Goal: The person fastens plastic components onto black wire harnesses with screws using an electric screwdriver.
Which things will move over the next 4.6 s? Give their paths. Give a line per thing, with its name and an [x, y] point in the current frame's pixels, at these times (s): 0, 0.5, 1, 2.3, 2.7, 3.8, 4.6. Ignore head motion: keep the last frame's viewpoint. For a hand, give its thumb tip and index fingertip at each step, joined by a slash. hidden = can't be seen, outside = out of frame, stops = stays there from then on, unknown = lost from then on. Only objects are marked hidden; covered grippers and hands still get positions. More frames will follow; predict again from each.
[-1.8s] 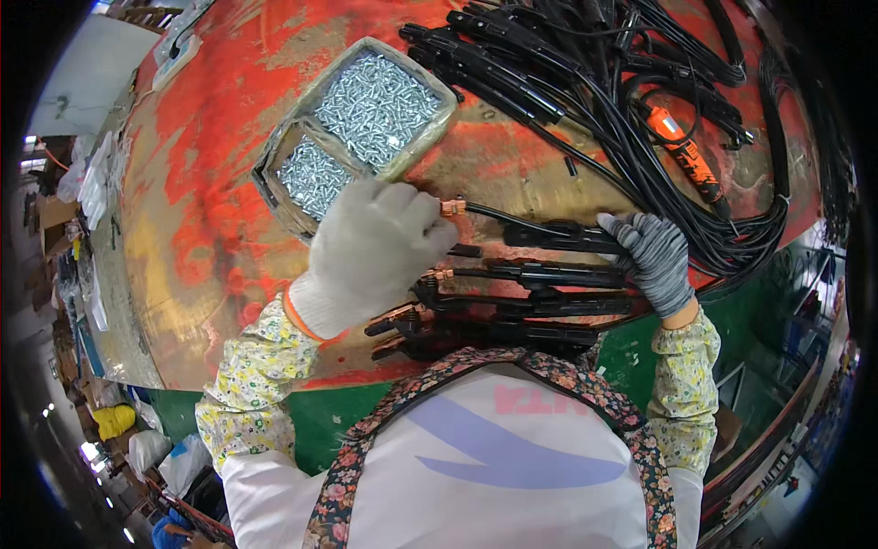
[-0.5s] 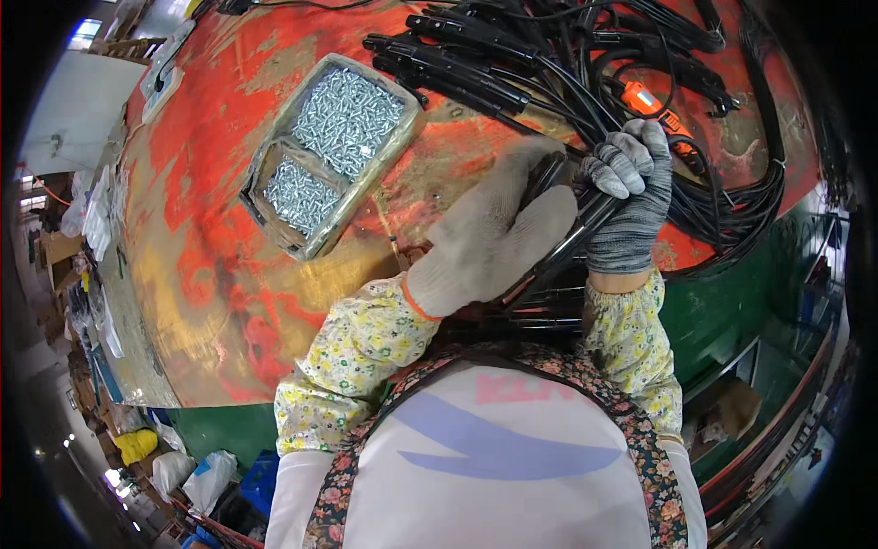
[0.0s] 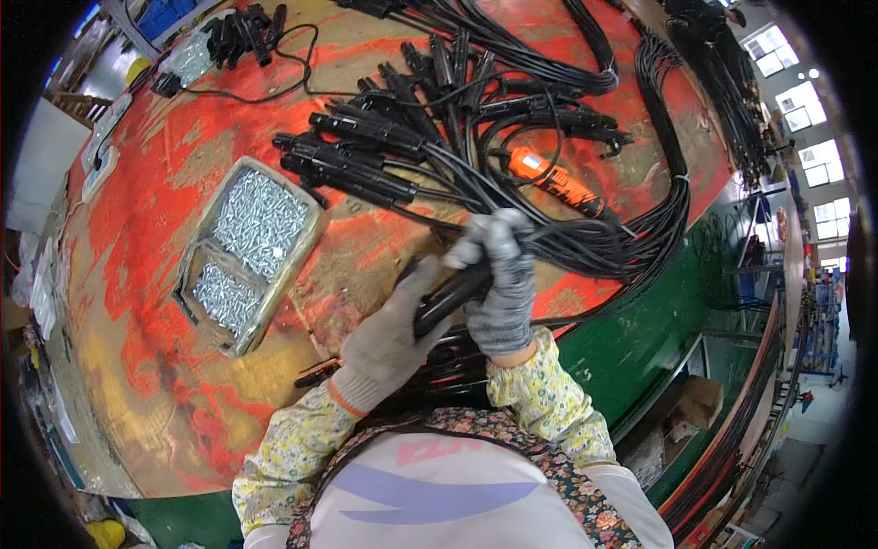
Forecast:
orange and black electric screwdriver: [553, 178] [556, 176] [683, 135] [194, 228] [320, 166] [396, 336] [407, 373]
black wire harness with plastic handle: [450, 296] [416, 300] [421, 298] hidden [392, 286] stops
left hand: [448, 326]/[436, 266] [427, 382]/[406, 310] [426, 356]/[425, 306] [420, 329]/[429, 287] [385, 304]/[419, 284] [342, 273]/[409, 291] [344, 284]/[410, 280]
right hand: [501, 241]/[503, 223] [552, 198]/[568, 161] [708, 107]/[678, 71] [186, 220]/[182, 202] [312, 85]/[300, 41] [423, 332]/[482, 231] [434, 373]/[430, 326]

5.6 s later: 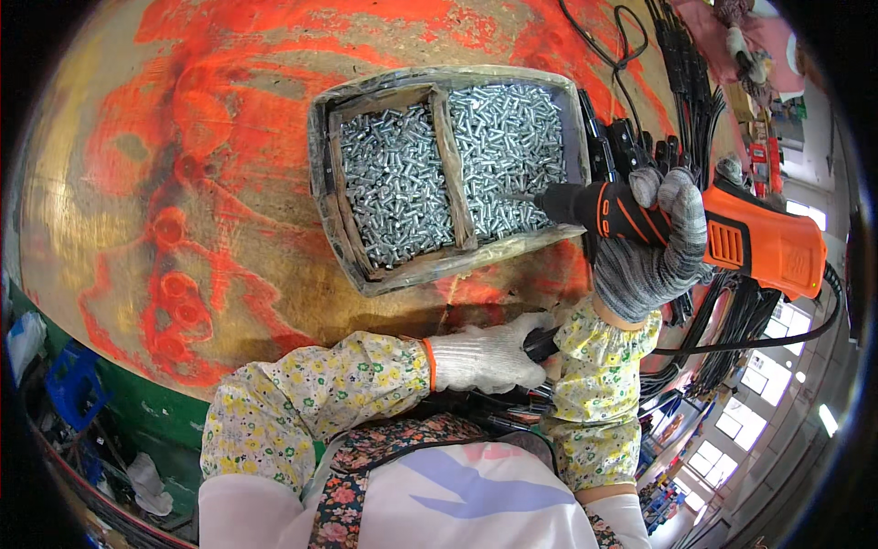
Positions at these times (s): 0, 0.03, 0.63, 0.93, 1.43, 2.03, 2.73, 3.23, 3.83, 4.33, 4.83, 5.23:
orange and black electric screwdriver: [693, 228] [693, 232] [698, 414] [667, 433] [665, 440] [658, 441] [656, 417] [658, 418] [649, 427] [665, 444] [662, 442] [670, 445]
black wire harness with plastic handle: [543, 342] [543, 343] [562, 328] [563, 330] [562, 327] [567, 329] [566, 324] [568, 326] [558, 326] [562, 325] stops
left hand: [550, 383]/[550, 328] [549, 383]/[549, 329] [543, 385]/[545, 332] [538, 386]/[540, 332] [539, 383]/[539, 331] [539, 390]/[548, 346] [534, 382]/[549, 347] [539, 382]/[553, 346] [529, 385]/[550, 340] [540, 381]/[539, 327] [536, 378]/[540, 345] [542, 376]/[533, 334]
right hand: [686, 213]/[685, 199] [691, 219]/[689, 205] [727, 432]/[752, 392] [687, 440]/[715, 410] [673, 444]/[698, 422] [635, 425]/[670, 407] [638, 406]/[680, 384] [632, 407]/[689, 387] [622, 404]/[667, 380] [651, 440]/[696, 414] [660, 438]/[705, 414] [682, 458]/[680, 446]

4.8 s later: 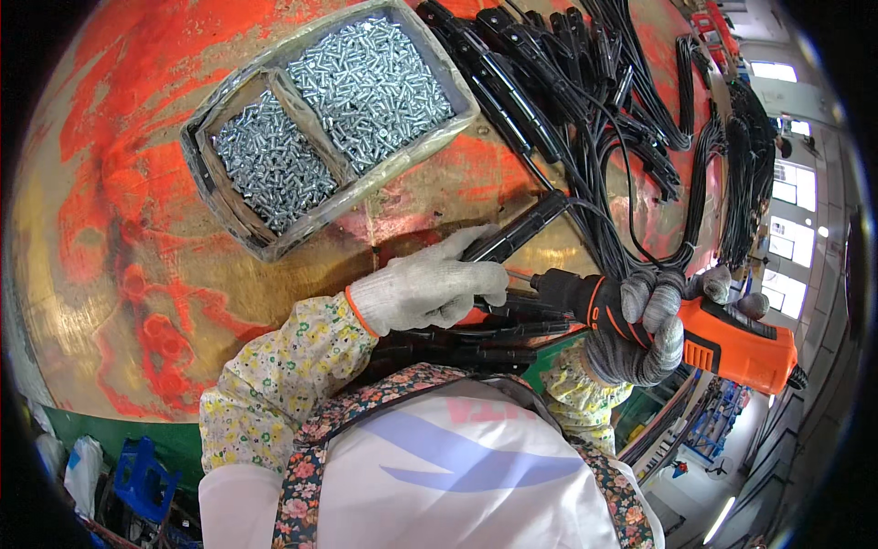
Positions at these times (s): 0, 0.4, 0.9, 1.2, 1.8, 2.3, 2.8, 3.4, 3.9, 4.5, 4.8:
orange and black electric screwdriver: [675, 327] [690, 329] [675, 318] [675, 320] [675, 326] [657, 358] [659, 351] [735, 285] [693, 207] [641, 217] [641, 217]
black wire harness with plastic handle: [514, 231] [518, 233] [515, 232] [515, 233] [516, 231] [517, 235] [513, 232] [529, 226] [545, 78] hidden hidden
black wire harness with plastic handle: hidden hidden hidden hidden hidden hidden hidden [531, 305] [531, 305] [506, 300] [510, 305]
left hand: [497, 294]/[501, 260] [504, 290]/[492, 252] [504, 297]/[498, 257] [502, 300]/[497, 255] [508, 298]/[500, 255] [510, 302]/[492, 251] [499, 300]/[484, 251] [486, 265]/[513, 204] [512, 66]/[532, 64] [377, 328]/[398, 312] [382, 341]/[380, 323]
right hand: [670, 322]/[719, 276] [711, 342]/[704, 327] [697, 317]/[697, 299] [694, 324]/[701, 290] [696, 336]/[718, 287] [667, 361]/[719, 321] [652, 324]/[681, 307] [713, 275]/[729, 246] [669, 205]/[701, 194] [534, 310]/[536, 281] [525, 315]/[525, 281]

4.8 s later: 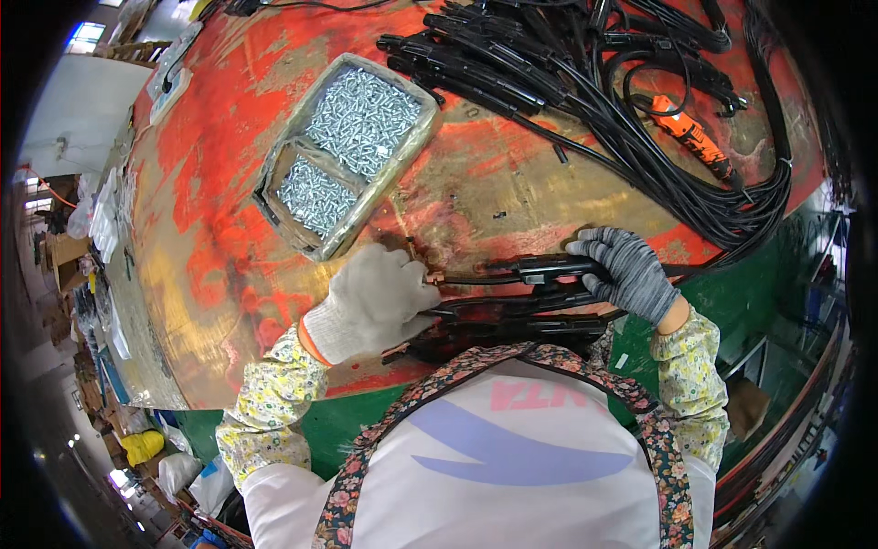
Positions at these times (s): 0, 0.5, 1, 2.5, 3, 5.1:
orange and black electric screwdriver: [693, 137] [693, 137] [693, 137] [693, 137] [693, 136] [284, 113]
black wire harness with plastic handle: [549, 268] [496, 241] [487, 243] [561, 213] [527, 221] hidden
left hand: [424, 314]/[421, 299] [425, 260]/[432, 225] [473, 228]/[474, 213] [541, 253]/[525, 182] [522, 286]/[502, 228] [518, 259]/[531, 238]
right hand: [590, 280]/[575, 243] [551, 247]/[531, 211] [541, 228]/[524, 200] [613, 134]/[628, 98] [693, 155]/[715, 122] [291, 97]/[291, 30]

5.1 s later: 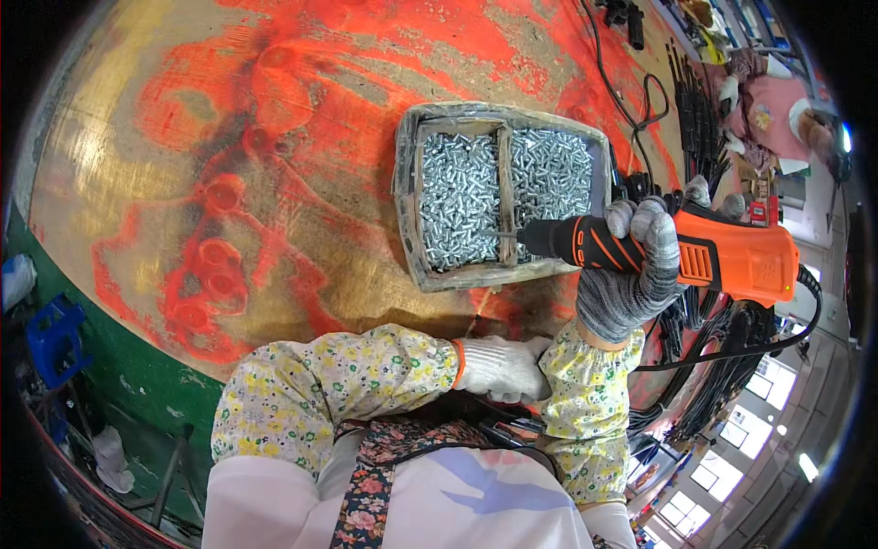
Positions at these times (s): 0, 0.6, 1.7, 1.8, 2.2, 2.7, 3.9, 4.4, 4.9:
orange and black electric screwdriver: [672, 248] [718, 340] [661, 467] [655, 463] [646, 461] [641, 466] [696, 450] [692, 279] [719, 316]
black wire harness with plastic handle: hidden [578, 345] [569, 352] [565, 351] [563, 350] [567, 349] [584, 349] [550, 355] [571, 353]
left hand: [550, 398]/[547, 377] [565, 384]/[554, 351] [560, 350]/[539, 367] [550, 360]/[534, 362] [521, 384]/[544, 344] [533, 380]/[549, 341] [573, 362]/[559, 354] [554, 394]/[552, 340] [543, 395]/[548, 345]
right hand: [671, 229]/[709, 182] [760, 345]/[772, 317] [685, 478]/[735, 454] [671, 472]/[720, 449] [646, 468]/[683, 443] [636, 466]/[642, 458] [700, 452]/[738, 424] [690, 247]/[683, 244] [737, 313]/[752, 272]

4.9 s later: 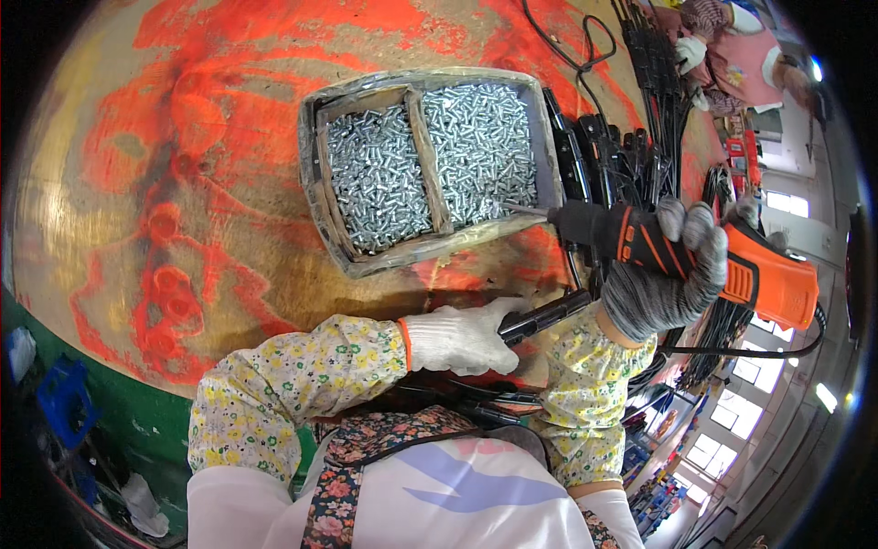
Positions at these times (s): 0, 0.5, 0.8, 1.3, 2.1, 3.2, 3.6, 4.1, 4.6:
orange and black electric screwdriver: [700, 254] [676, 378] [659, 384] [652, 380] [656, 421] [678, 405] [739, 384] [653, 303] [633, 314]
black wire harness with plastic handle: [543, 317] [541, 311] [540, 313] [539, 313] [539, 313] [527, 325] [568, 284] [628, 176] [607, 190]
left hand: [516, 367]/[520, 311] [526, 371]/[525, 336] [525, 374]/[518, 334] [522, 373]/[516, 334] [525, 373]/[516, 329] [513, 384]/[501, 327] [523, 284]/[580, 263] [630, 140]/[647, 149] [572, 169]/[604, 158]
right hand: [719, 247]/[730, 197] [705, 382]/[726, 350] [684, 389]/[702, 355] [678, 382]/[695, 348] [657, 409]/[655, 402] [671, 390]/[692, 370] [742, 372]/[750, 378] [644, 315]/[666, 296] [631, 328]/[647, 315]

